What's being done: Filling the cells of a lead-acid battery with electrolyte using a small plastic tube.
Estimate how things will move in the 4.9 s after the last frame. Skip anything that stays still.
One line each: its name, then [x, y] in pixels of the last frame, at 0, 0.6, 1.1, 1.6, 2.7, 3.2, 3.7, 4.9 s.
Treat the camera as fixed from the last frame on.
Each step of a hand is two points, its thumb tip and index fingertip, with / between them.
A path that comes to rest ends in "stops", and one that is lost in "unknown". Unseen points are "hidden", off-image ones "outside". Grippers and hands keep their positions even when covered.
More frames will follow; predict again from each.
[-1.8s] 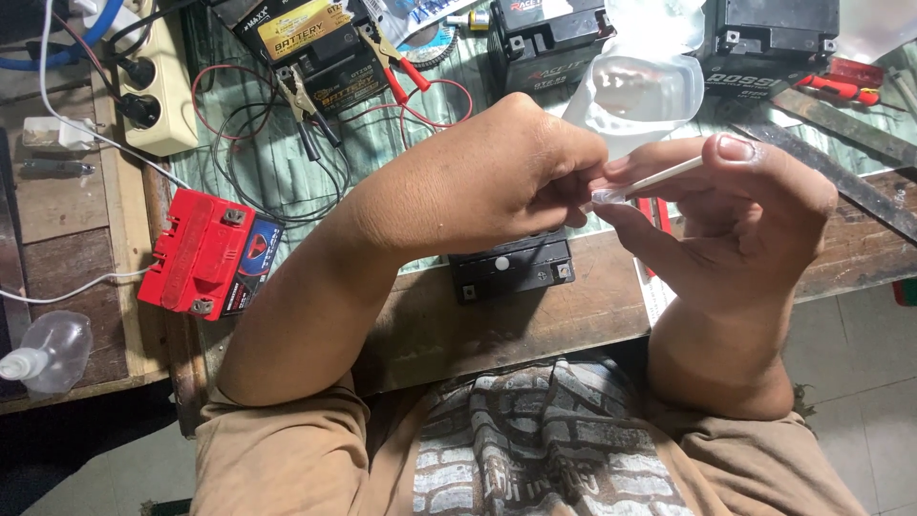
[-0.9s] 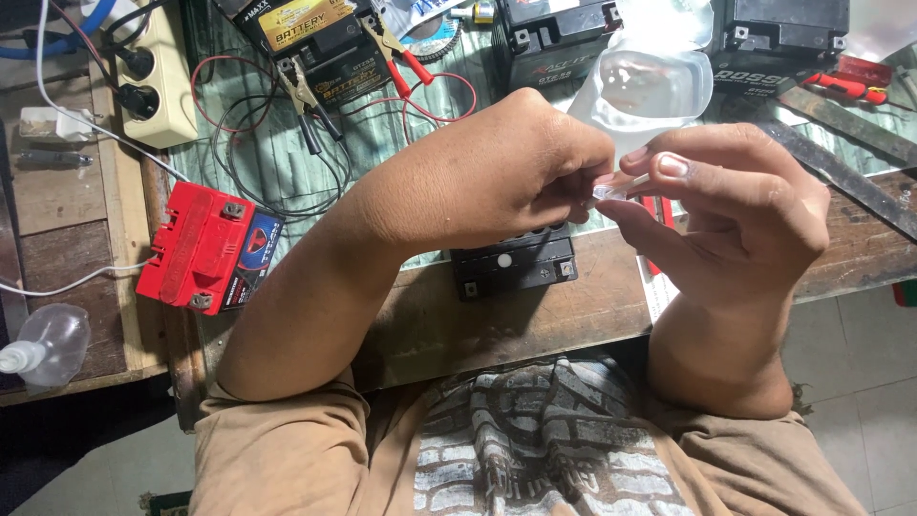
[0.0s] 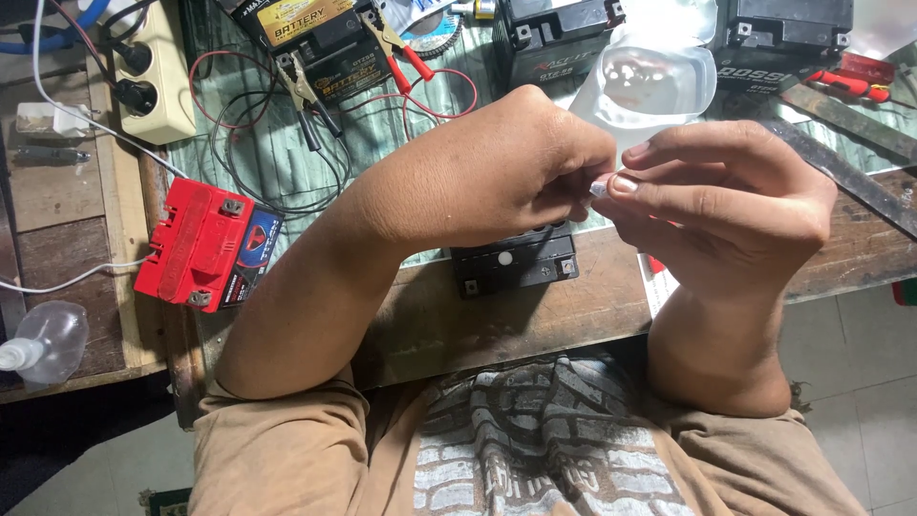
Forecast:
small clear plastic syringe with white plunger: [602, 186] [649, 173] [715, 10] outside outside outside [689, 5] [697, 15]
left hand: [587, 200]/[559, 198] [633, 200]/[628, 189] [699, 65]/outside [672, 33]/outside [679, 40]/outside [672, 41]/[626, 15] [672, 40]/[617, 37] [672, 55]/[615, 59]
right hand: [588, 198]/[622, 190] [641, 172]/[684, 165] [718, 19]/outside outside outside outside outside unknown

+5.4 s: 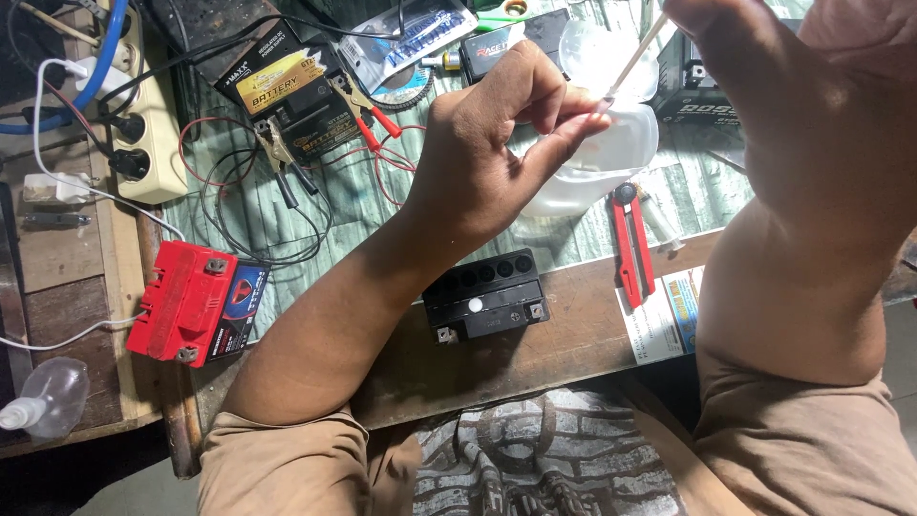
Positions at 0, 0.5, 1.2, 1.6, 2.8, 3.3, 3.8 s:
small clear plastic syringe with white plunger: [613, 92] [600, 93] [705, 55] [586, 175] [419, 247] [409, 253] [412, 253]
left hand: [599, 128]/[544, 131] [597, 128]/[556, 113] [605, 137]/[546, 73] [499, 261]/[477, 128] [440, 276]/[462, 200] [436, 264]/[418, 230] [422, 263]/[420, 232]

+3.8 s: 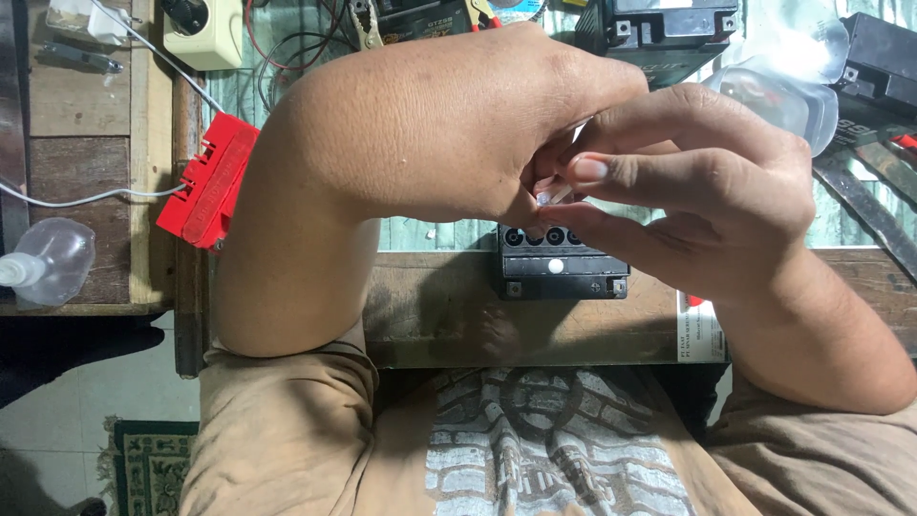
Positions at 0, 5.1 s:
small clear plastic syringe with white plunger: [549, 195] [823, 63]
left hand: [549, 209]/[573, 173] [812, 89]/[776, 67]
right hand: [553, 214]/[591, 173] outside

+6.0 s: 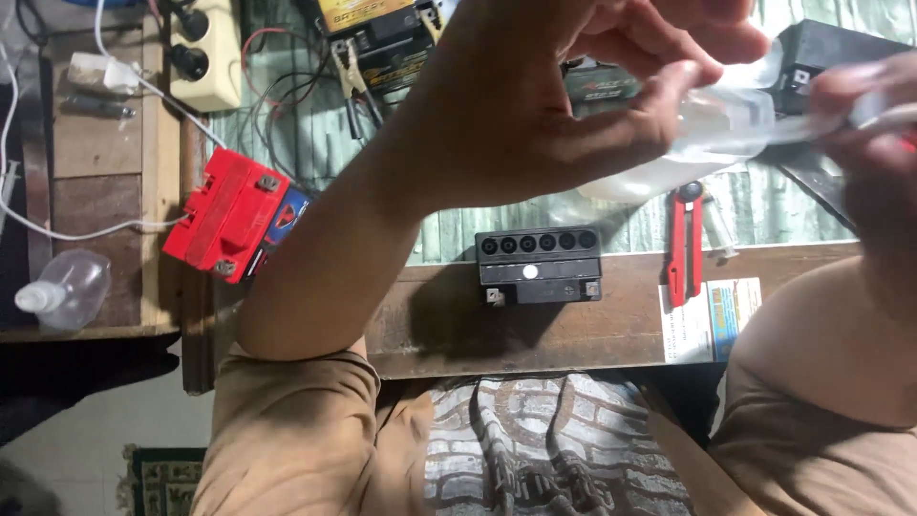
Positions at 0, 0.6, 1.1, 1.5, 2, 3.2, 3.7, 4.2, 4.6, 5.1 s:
small clear plastic syringe with white plunger: [845, 122] [550, 184] [520, 196] [504, 203] [495, 208] [483, 213] [480, 223] [515, 221] [754, 153] [825, 36]
left hand: [693, 100]/[694, 64] [569, 61]/[602, 53] [538, 58]/[571, 53] [518, 54]/[551, 52] [518, 60]/[553, 66] [492, 233]/[493, 217] [490, 234]/[490, 225] [517, 241]/[512, 218] [709, 173]/[746, 136] [803, 90]/[834, 23]
right hand: [841, 115]/[849, 81] [551, 205]/[649, 85] [526, 217]/[582, 120] [513, 224]/[541, 146] [506, 226]/[521, 171] [494, 232]/[486, 214] [499, 239]/[485, 223] [530, 237]/[536, 208] [795, 172]/[827, 159] [832, 41]/[892, 13]

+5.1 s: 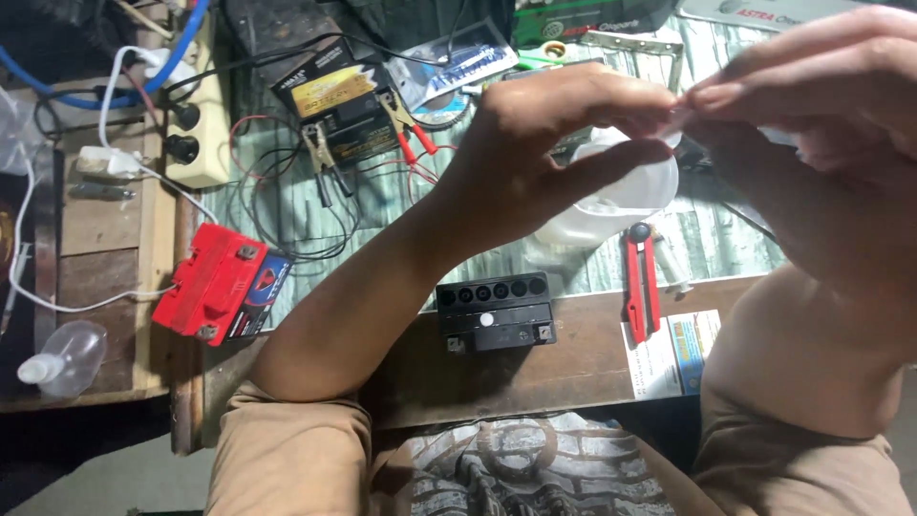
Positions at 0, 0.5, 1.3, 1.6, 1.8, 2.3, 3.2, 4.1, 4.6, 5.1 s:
small clear plastic syringe with white plunger: [676, 120] [646, 108] [645, 114] [645, 116] [645, 116] [644, 125] [653, 128] [653, 123] [672, 104] [647, 199]
left hand: [667, 163]/[672, 115] [638, 146]/[644, 111] [629, 142]/[632, 123] [630, 144]/[631, 126] [627, 144]/[632, 127] [631, 152]/[632, 135] [634, 161]/[634, 144] [630, 156]/[634, 135] [635, 158]/[641, 110] [563, 240]/[559, 137]
right hand: [690, 121]/[723, 101] [666, 93]/[697, 87] [675, 81]/[709, 83] [684, 73]/[741, 63] [693, 64]/[731, 39] [717, 46]/[794, 83] unknown

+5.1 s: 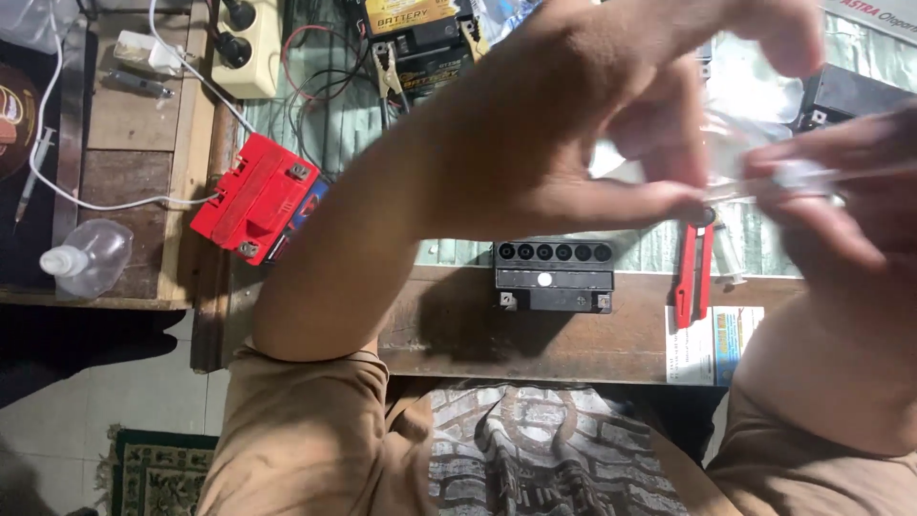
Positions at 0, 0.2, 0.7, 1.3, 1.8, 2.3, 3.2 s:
small clear plastic syringe with white plunger: [788, 179] [636, 190] [562, 208] [558, 210] [546, 214] [540, 217] [528, 217]
left hand: [707, 207]/[788, 76] [582, 226]/[673, 113] [571, 244]/[613, 156] [559, 240]/[596, 169] [532, 234]/[544, 196] [531, 229]/[555, 198] [531, 224]/[550, 197]
right hand: [786, 174]/[792, 145] [614, 205]/[724, 130] [556, 226]/[650, 137] [556, 226]/[646, 157] [546, 236]/[596, 159] [538, 238]/[577, 184] [532, 233]/[541, 215]

